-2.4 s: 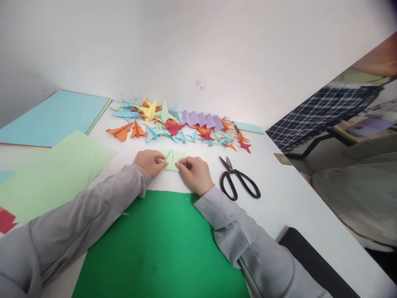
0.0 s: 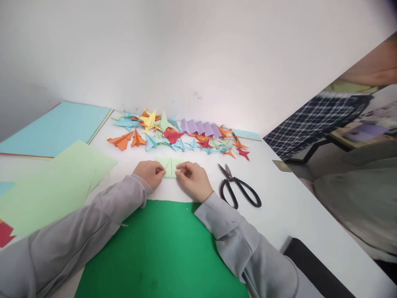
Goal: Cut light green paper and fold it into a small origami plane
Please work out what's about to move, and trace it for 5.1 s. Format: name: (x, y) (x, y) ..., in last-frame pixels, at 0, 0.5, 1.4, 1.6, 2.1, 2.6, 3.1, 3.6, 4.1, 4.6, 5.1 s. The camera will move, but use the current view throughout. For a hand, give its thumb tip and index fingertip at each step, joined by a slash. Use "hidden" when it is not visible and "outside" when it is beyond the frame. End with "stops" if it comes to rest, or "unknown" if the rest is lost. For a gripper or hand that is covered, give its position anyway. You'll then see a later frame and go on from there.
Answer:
left hand: (164, 171)/(165, 173) (162, 171)/(163, 173) (162, 172)/(162, 173) (162, 172)/(162, 173) (162, 172)/(164, 172) (174, 186)/(175, 178) (174, 185)/(176, 178) (162, 179)/(166, 174) (160, 174)/(161, 178) stops
right hand: (177, 171)/(177, 170) (176, 171)/(177, 174) (176, 171)/(173, 169) (176, 170)/(172, 169) (176, 171)/(173, 169) (176, 171)/(173, 171) (175, 170)/(173, 172) (174, 170)/(176, 171) (174, 170)/(175, 172) (176, 172)/(168, 166) (176, 172)/(166, 167)

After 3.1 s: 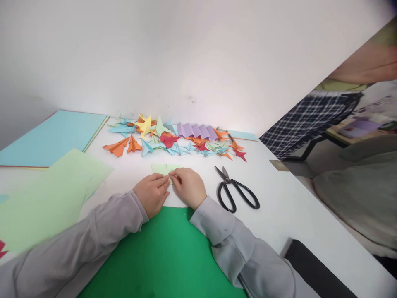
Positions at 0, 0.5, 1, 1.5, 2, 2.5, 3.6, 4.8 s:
left hand: (170, 191)/(172, 183) (158, 185)/(162, 179) (156, 180)/(158, 184) (157, 179)/(157, 183) (157, 179)/(156, 184) (157, 182)/(161, 179) (168, 195)/(172, 183) (160, 186)/(169, 182)
right hand: (172, 176)/(170, 177) (170, 175)/(173, 176) (171, 175)/(172, 176) (172, 177)/(164, 171) (173, 177)/(163, 172) (172, 177)/(163, 173) (171, 177)/(163, 172) (170, 187)/(168, 180)

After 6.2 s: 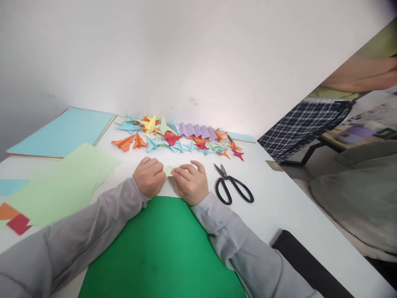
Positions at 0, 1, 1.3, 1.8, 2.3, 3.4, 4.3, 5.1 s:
left hand: (168, 173)/(162, 180) (170, 177)/(170, 181) (171, 177)/(168, 179) (169, 173)/(166, 177) (165, 171)/(162, 175) (166, 174)/(168, 180) (166, 176)/(168, 181) (167, 164)/(158, 165)
right hand: (176, 174)/(170, 174) (173, 177)/(170, 179) (174, 175)/(170, 175) (175, 178)/(170, 178) (176, 172)/(174, 171) (171, 177)/(174, 182) (174, 179)/(171, 181) (174, 173)/(174, 170)

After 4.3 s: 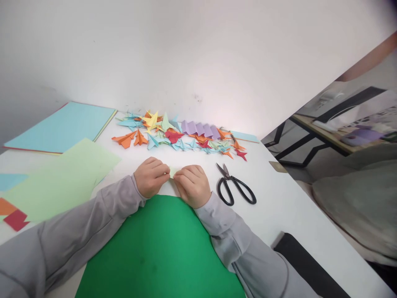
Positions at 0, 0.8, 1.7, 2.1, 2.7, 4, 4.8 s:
small folded light green paper: (172, 172) (172, 167) (175, 170) (173, 172) (176, 163) (176, 170) (177, 189)
left hand: (167, 174)/(169, 180) (169, 163)/(159, 163) (169, 170)/(166, 166) (164, 167)/(166, 163) (171, 167)/(165, 170) (172, 170)/(163, 176) (175, 188)/(167, 188)
right hand: (175, 178)/(173, 180) (176, 171)/(176, 168) (180, 171)/(180, 167) (181, 171)/(180, 167) (177, 172)/(175, 169) (171, 177)/(174, 181) (170, 181)/(173, 178)

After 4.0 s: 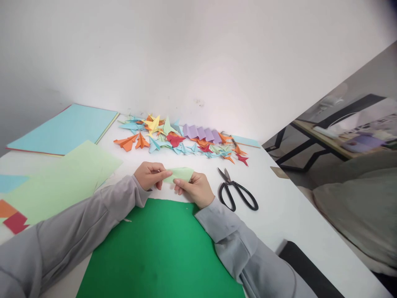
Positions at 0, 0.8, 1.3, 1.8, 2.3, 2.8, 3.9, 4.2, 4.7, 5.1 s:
small folded light green paper: (178, 175) (179, 194) (175, 189) (175, 190) (175, 189) (176, 189) (176, 190) (178, 188) stops
left hand: (174, 174)/(165, 180) (177, 192)/(169, 192) (180, 184)/(171, 184) (181, 182)/(172, 183) (180, 180)/(171, 183) (179, 180)/(173, 181) (180, 178)/(169, 184) (182, 179)/(168, 185) (182, 182)/(169, 187) (183, 185)/(173, 191)
right hand: (173, 182)/(176, 185) (173, 185)/(176, 182) (174, 182)/(178, 181) (175, 179)/(176, 181) (173, 182)/(177, 179) (173, 182)/(178, 179) (176, 179)/(179, 181) (178, 176)/(182, 179) stops

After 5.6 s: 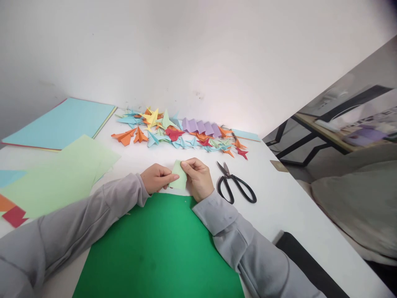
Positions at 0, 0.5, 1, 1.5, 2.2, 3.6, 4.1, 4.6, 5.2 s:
small folded light green paper: (178, 175) (180, 171) (180, 168) (180, 169) (182, 168) (168, 173) (173, 167) (171, 183) (167, 180)
left hand: (180, 177)/(166, 186) (179, 176)/(169, 184) (174, 176)/(170, 181) (175, 177)/(167, 183) (176, 178)/(166, 182) (173, 161)/(162, 174) (169, 162)/(170, 155) (172, 170)/(173, 165) (170, 164)/(172, 164)
right hand: (181, 163)/(184, 167) (186, 159)/(188, 163) (189, 158)/(191, 163) (190, 158)/(192, 163) (191, 159)/(192, 163) (170, 173)/(171, 178) (181, 163)/(179, 173) (174, 172)/(179, 184) (176, 167)/(176, 179)

